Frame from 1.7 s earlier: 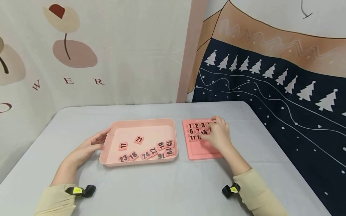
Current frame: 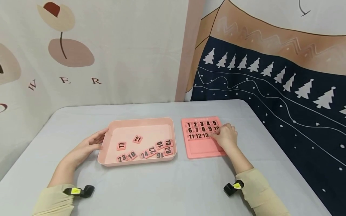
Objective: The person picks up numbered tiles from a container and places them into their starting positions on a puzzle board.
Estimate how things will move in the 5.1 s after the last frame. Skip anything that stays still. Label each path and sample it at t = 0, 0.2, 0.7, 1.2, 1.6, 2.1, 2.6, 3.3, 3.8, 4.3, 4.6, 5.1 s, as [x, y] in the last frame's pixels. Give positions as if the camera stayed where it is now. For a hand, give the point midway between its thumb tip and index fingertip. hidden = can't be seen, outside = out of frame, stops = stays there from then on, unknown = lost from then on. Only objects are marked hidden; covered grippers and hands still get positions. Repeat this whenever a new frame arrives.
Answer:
pink number 15 tile: [168, 143] [168, 143] [168, 143] [168, 143] [168, 143] [168, 143] [168, 143] [171, 136] [196, 136] [214, 137] [220, 136] [221, 134]
right hand: [208, 136] [209, 136] [208, 128] [185, 131] [168, 138] [164, 144] [164, 145] [165, 139] [190, 137] [208, 138] [215, 137] [216, 136]

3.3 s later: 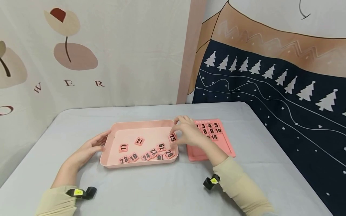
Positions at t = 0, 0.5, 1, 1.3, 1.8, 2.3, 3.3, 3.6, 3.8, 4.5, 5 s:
pink number 15 tile: [172, 138] [197, 138] [215, 139] [221, 138] stops
right hand: [167, 141] [192, 139] [210, 140] [216, 139] [217, 138] [216, 136] [216, 136] [216, 136] [217, 136] [215, 137] [193, 135]

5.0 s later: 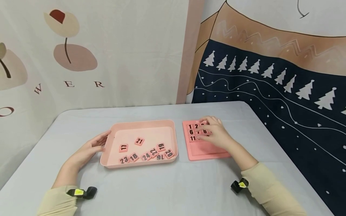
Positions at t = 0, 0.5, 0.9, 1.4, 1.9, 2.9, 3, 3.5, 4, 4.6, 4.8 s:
pink number 16 tile: [161, 157] [161, 157] [161, 157] [160, 157] [158, 155] [178, 142] [181, 142] [195, 142] [196, 146] stops
right hand: [193, 135] [167, 145] [156, 154] [155, 157] [155, 156] [174, 145] [178, 145] [191, 146] [193, 150] stops

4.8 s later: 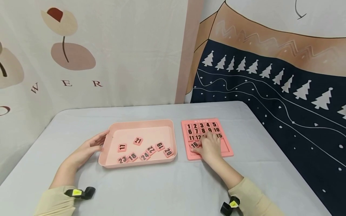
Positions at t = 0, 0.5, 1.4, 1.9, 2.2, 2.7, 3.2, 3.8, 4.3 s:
pink number 17 tile: [122, 148] [122, 148] [122, 148] [122, 148] [122, 148] [122, 148] [128, 143] [155, 138] [183, 137]
right hand: [191, 150] [191, 149] [175, 139] [140, 142] [124, 145] [118, 149] [124, 145] [151, 140] [178, 141]

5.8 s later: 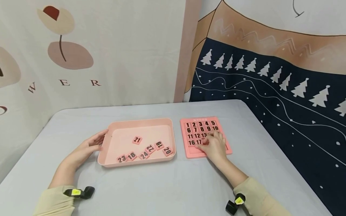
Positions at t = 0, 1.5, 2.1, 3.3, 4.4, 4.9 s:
pink number 18 tile: [131, 156] [131, 156] [131, 156] [152, 150] [197, 140] [207, 140]
right hand: [195, 147] [128, 153] [127, 156] [149, 150] [193, 141] [203, 141]

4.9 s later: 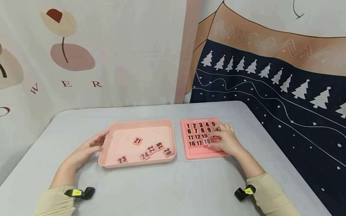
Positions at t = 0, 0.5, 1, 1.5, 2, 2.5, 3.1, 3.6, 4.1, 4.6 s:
pink number 19 tile: [159, 146] [159, 146] [159, 146] [159, 146] [159, 146] [159, 145] [160, 142] [172, 140] [191, 141] [208, 140]
right hand: [203, 142] [203, 143] [200, 141] [177, 141] [159, 145] [153, 147] [153, 144] [166, 142] [186, 143] [203, 142]

